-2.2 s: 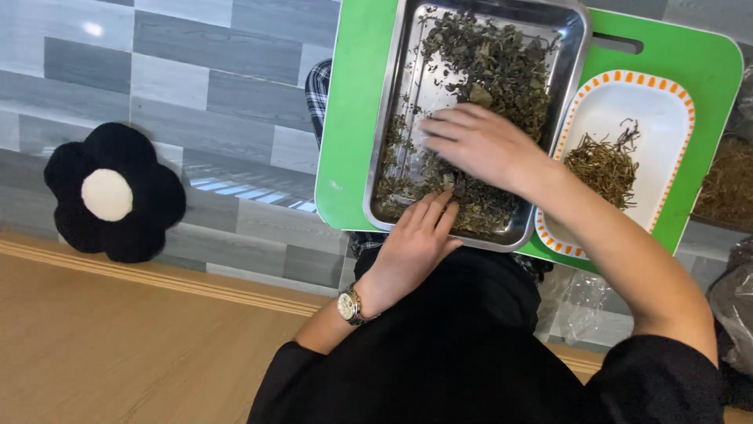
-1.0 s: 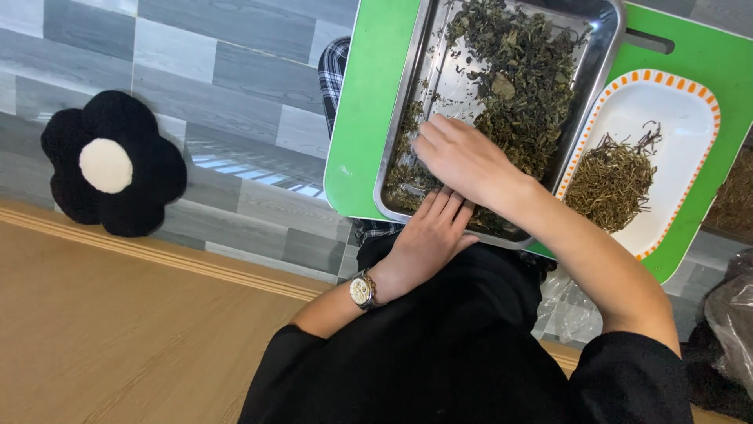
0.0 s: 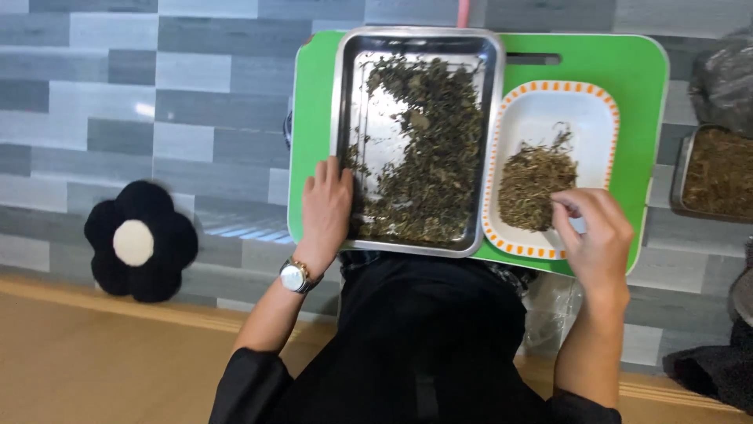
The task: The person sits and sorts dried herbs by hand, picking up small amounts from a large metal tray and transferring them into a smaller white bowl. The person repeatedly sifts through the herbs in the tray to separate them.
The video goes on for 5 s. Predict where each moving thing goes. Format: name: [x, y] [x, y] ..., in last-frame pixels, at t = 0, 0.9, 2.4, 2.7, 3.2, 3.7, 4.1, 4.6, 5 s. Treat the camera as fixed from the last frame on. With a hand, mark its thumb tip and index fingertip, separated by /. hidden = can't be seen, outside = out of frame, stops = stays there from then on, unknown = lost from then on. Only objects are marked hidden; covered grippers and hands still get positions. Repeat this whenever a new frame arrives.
pile of dark green dried herb leaves: [428, 151] [428, 151] [428, 151] [428, 151] [428, 151] [429, 145] [421, 137] [417, 126] [416, 129]
left hand: [343, 185]/[343, 181] [369, 194]/[376, 195] [425, 215]/[426, 216] [432, 220]/[433, 222] [351, 211]/[351, 214] [392, 154]/[399, 153] [432, 223]/[450, 174] [416, 132]/[423, 123] [426, 129]/[425, 112]
right hand: [559, 208]/[559, 194] [541, 207]/[531, 198] [434, 218]/[436, 216] [442, 220]/[442, 223] [525, 203]/[526, 214] [507, 207]/[510, 214] stops

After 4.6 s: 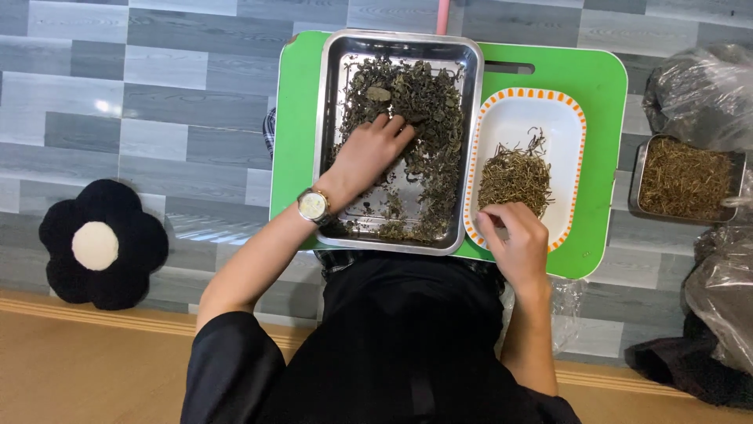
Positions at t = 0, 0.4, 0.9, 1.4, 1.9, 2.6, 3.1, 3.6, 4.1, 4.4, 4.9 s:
pile of dark green dried herb leaves: [402, 132] [402, 135] [400, 138] [408, 132] [398, 133] [398, 139] [403, 143] [404, 143] stops
left hand: [399, 139]/[405, 131] [408, 136]/[408, 120] [407, 134]/[414, 128] [416, 158]/[402, 144] [432, 185]/[441, 154] [437, 146]/[447, 102] [418, 126]/[413, 110] [426, 92]/[419, 54] [407, 98]/[401, 100] [421, 95]/[423, 80] [409, 68]/[409, 63]

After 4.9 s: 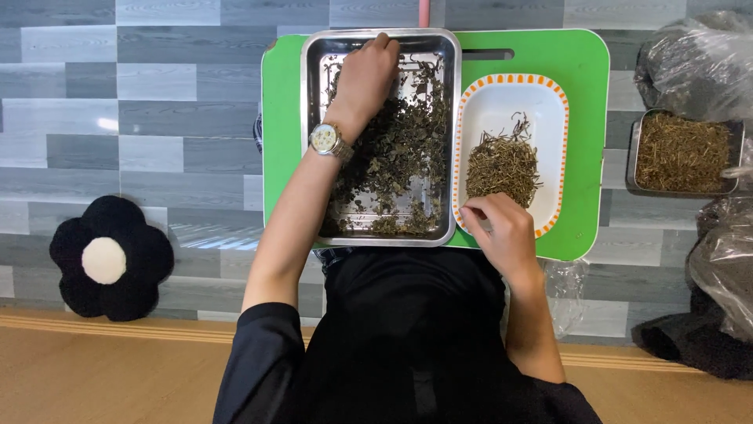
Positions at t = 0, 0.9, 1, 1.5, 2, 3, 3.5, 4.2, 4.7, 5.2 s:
pile of dark green dried herb leaves: [388, 144] [387, 142] [388, 141] [381, 142] [376, 145] [367, 146] stops
left hand: [388, 63]/[387, 58] [433, 82]/[430, 50] [434, 93]/[437, 55] [439, 108]/[436, 69] [415, 122]/[431, 111] [382, 206]/[378, 194] [380, 204]/[376, 197] [380, 205]/[376, 197] [378, 205]/[373, 191] [373, 199]/[369, 197]
right hand: [466, 209]/[468, 207] [467, 210]/[469, 207] [467, 209]/[469, 207] [467, 210]/[469, 207] [463, 208]/[467, 212] [403, 125]/[404, 119] [401, 121]/[397, 121] [410, 134]/[404, 124] [480, 159]/[483, 137] [386, 142]/[362, 122]

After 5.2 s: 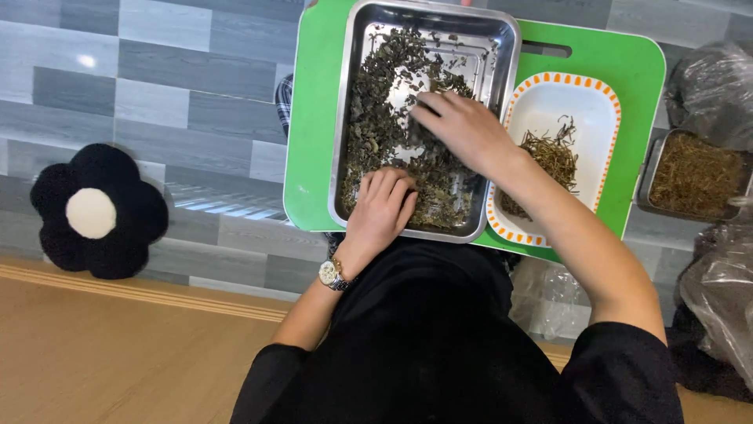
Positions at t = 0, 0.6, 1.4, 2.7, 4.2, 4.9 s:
left hand: [418, 191]/[413, 188] [418, 195]/[412, 194] [416, 186]/[409, 170] [423, 193]/[423, 177] [417, 194]/[405, 153] [414, 186]/[409, 166]
right hand: [431, 132]/[409, 107] [426, 138]/[417, 118] [429, 118]/[434, 115] [449, 181]/[442, 167] [489, 159]/[492, 149] [427, 109]/[431, 106]

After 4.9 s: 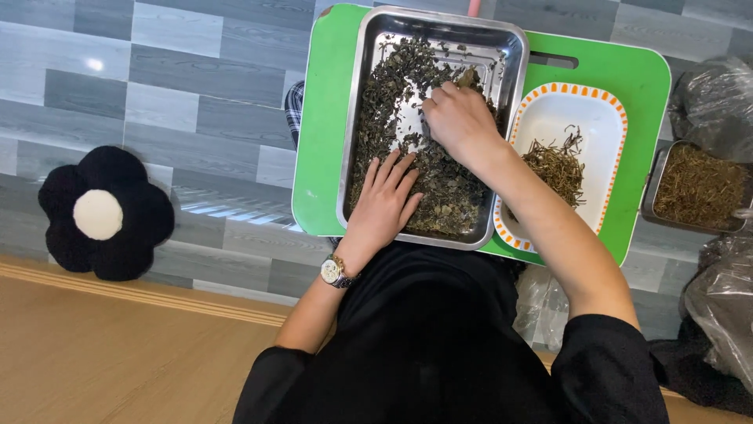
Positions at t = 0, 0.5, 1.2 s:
right hand: [433, 116]/[437, 113] [448, 123]/[454, 125] [424, 106]/[427, 100]

